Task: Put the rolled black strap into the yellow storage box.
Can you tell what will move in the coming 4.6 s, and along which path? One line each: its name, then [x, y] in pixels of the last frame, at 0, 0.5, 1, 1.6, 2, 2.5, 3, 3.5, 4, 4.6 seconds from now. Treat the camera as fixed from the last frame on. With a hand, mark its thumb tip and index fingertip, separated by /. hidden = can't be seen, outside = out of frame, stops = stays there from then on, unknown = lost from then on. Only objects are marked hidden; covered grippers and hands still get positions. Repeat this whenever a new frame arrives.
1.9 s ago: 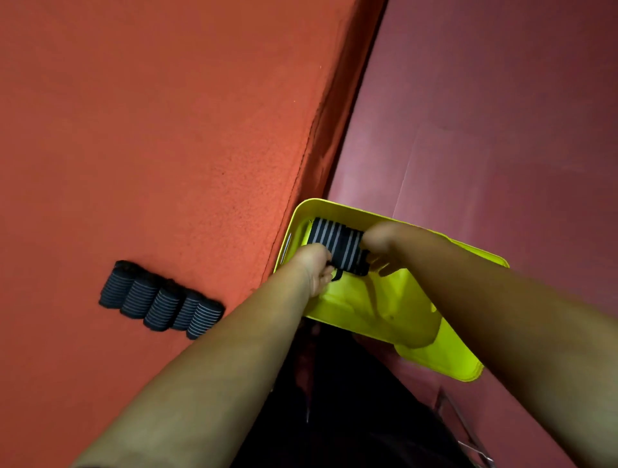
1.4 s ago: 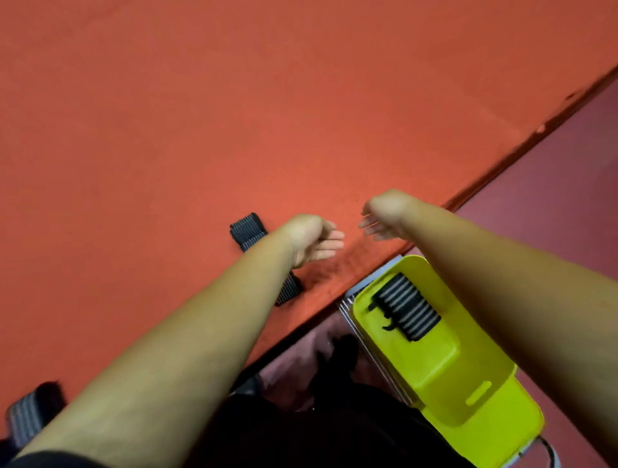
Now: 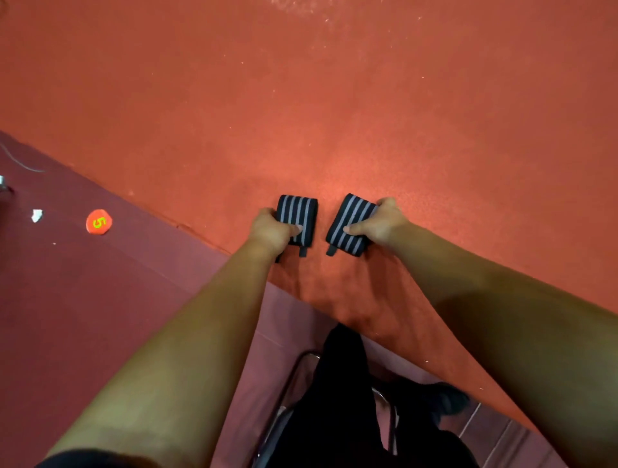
black wrap with wide grey stripes: [296, 220] [315, 223] [540, 231] outside outside outside outside outside outside outside
black wrap with wide grey stripes: [351, 224] [369, 249] outside outside outside outside outside outside outside outside
left hand: [300, 230]/[279, 217] [326, 229]/[316, 222] [583, 249]/[567, 237] outside outside outside outside outside outside outside
right hand: [343, 232]/[375, 212] [359, 248]/[369, 233] outside outside outside outside outside outside outside outside

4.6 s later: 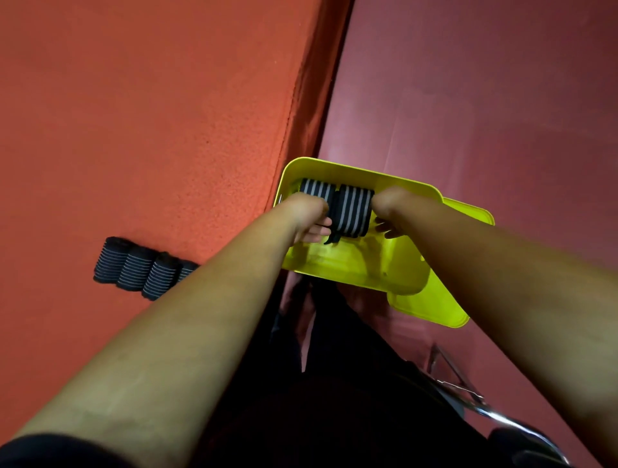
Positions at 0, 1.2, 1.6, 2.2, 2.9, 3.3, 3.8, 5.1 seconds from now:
rolled black pinstriped strap: [203, 286] [203, 286] [203, 293] [243, 216] [407, 210] [405, 206] [398, 203] [398, 206]
rolled black pinstriped strap: [160, 278] [160, 278] [173, 277] [205, 189] [388, 210] [384, 205] stops
left hand: [321, 212]/[328, 215] [162, 293]/[148, 268] [175, 290]/[164, 276] [220, 206]/[205, 188] [387, 223]/[389, 207] [383, 208]/[379, 196] [369, 209]/[375, 207] [160, 255]/[172, 244]
right hand: [373, 207]/[367, 215] [201, 284]/[205, 268] [203, 293]/[205, 285] [246, 212]/[251, 204] [408, 221]/[404, 211] [403, 220]/[415, 210] [392, 212]/[400, 207] [216, 223]/[211, 229]

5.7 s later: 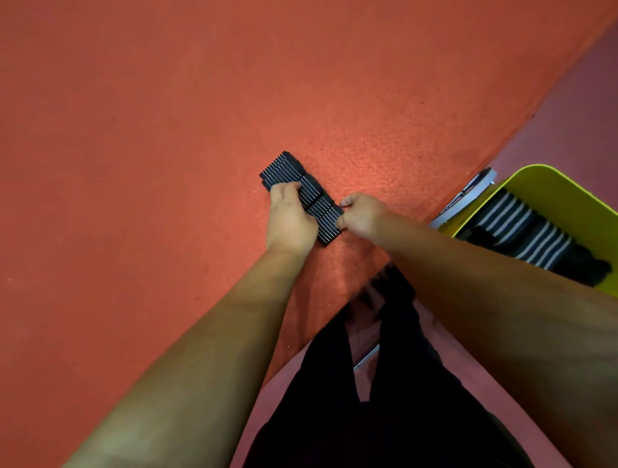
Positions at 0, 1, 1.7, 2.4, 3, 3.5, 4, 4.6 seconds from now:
rolled black pinstriped strap: [329, 224] [499, 203] [616, 307] [592, 279] [593, 278] hidden hidden hidden
rolled black pinstriped strap: [307, 190] [490, 150] [587, 278] [571, 269] [565, 270] hidden hidden hidden
rolled black pinstriped strap: hidden [298, 192] [298, 192] [298, 192] [298, 192] [298, 192] [296, 187] [292, 179]
left hand: [302, 220]/[297, 189] [494, 180]/[494, 150] [590, 296]/[595, 275] [560, 278]/[572, 267] [552, 267]/[559, 271] [515, 185]/[530, 191] [301, 190]/[308, 182] [290, 202]/[282, 169]
right hand: [338, 228]/[340, 211] [500, 199]/[526, 198] outside [581, 290]/[603, 290] [593, 293]/[581, 292] [557, 210]/[544, 223] [370, 179]/[365, 188] [322, 211]/[321, 190]

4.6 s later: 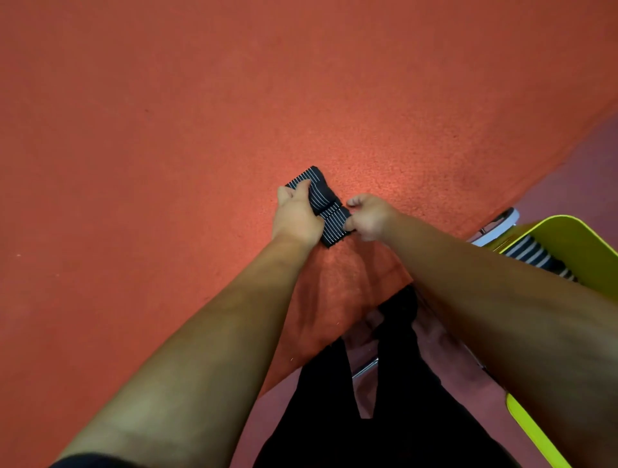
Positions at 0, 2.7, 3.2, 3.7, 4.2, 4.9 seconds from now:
rolled black pinstriped strap: [335, 225] [573, 346] [566, 363] stops
rolled black pinstriped strap: [320, 196] [534, 332] stops
rolled black pinstriped strap: hidden [321, 207] [321, 207] [321, 207] [321, 207] [336, 223]
rolled black pinstriped strap: [304, 179] [304, 179] [304, 179] [304, 179] [308, 181] [315, 201]
left hand: [315, 218]/[310, 184] [536, 339]/[521, 329] unknown
right hand: [344, 230]/[344, 208] [576, 356]/[579, 348] outside/[613, 328] [478, 202]/[468, 204] [335, 205]/[340, 199] [329, 224]/[345, 222]

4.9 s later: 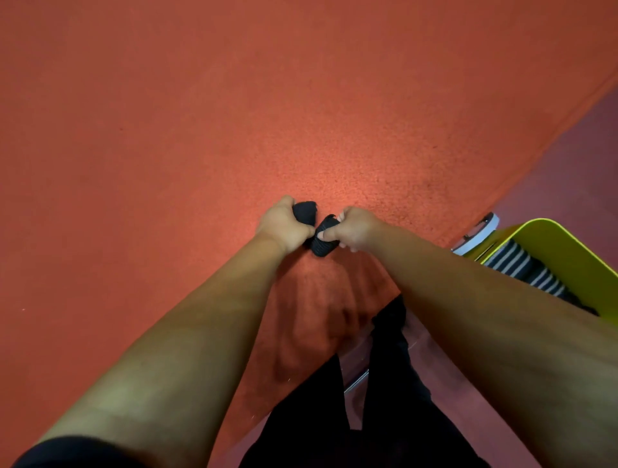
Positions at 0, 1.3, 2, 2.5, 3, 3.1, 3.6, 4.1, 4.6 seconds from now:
rolled black pinstriped strap: [326, 236] [554, 376] [531, 369] [542, 377] stops
rolled black pinstriped strap: [304, 215] [527, 352] [509, 349] [522, 357] stops
yellow box lid: [609, 399] [609, 399] [609, 399] [609, 399] [609, 399] [609, 399] [578, 383] outside outside
left hand: [307, 233]/[298, 219] [543, 359]/[530, 340] [521, 356]/[504, 337] [575, 360]/[552, 359] outside outside outside outside outside
right hand: [320, 237]/[335, 234] [562, 375]/[550, 365] [547, 358]/[544, 348] outside/[610, 412] outside outside [577, 460]/[573, 461] outside outside

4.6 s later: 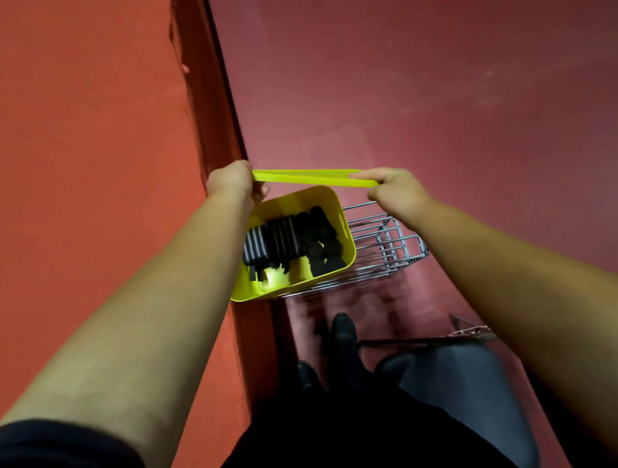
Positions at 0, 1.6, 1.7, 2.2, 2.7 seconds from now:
yellow box lid: [314, 178] [287, 239] stops
left hand: [251, 172]/[250, 172] [238, 300]/[238, 295] [240, 295]/[244, 295] [242, 301]/[245, 296] [239, 295]/[234, 295]
right hand: [373, 195]/[354, 180] [349, 254]/[346, 252] [348, 259]/[338, 260] [348, 268]/[341, 267] [335, 244]/[341, 241]

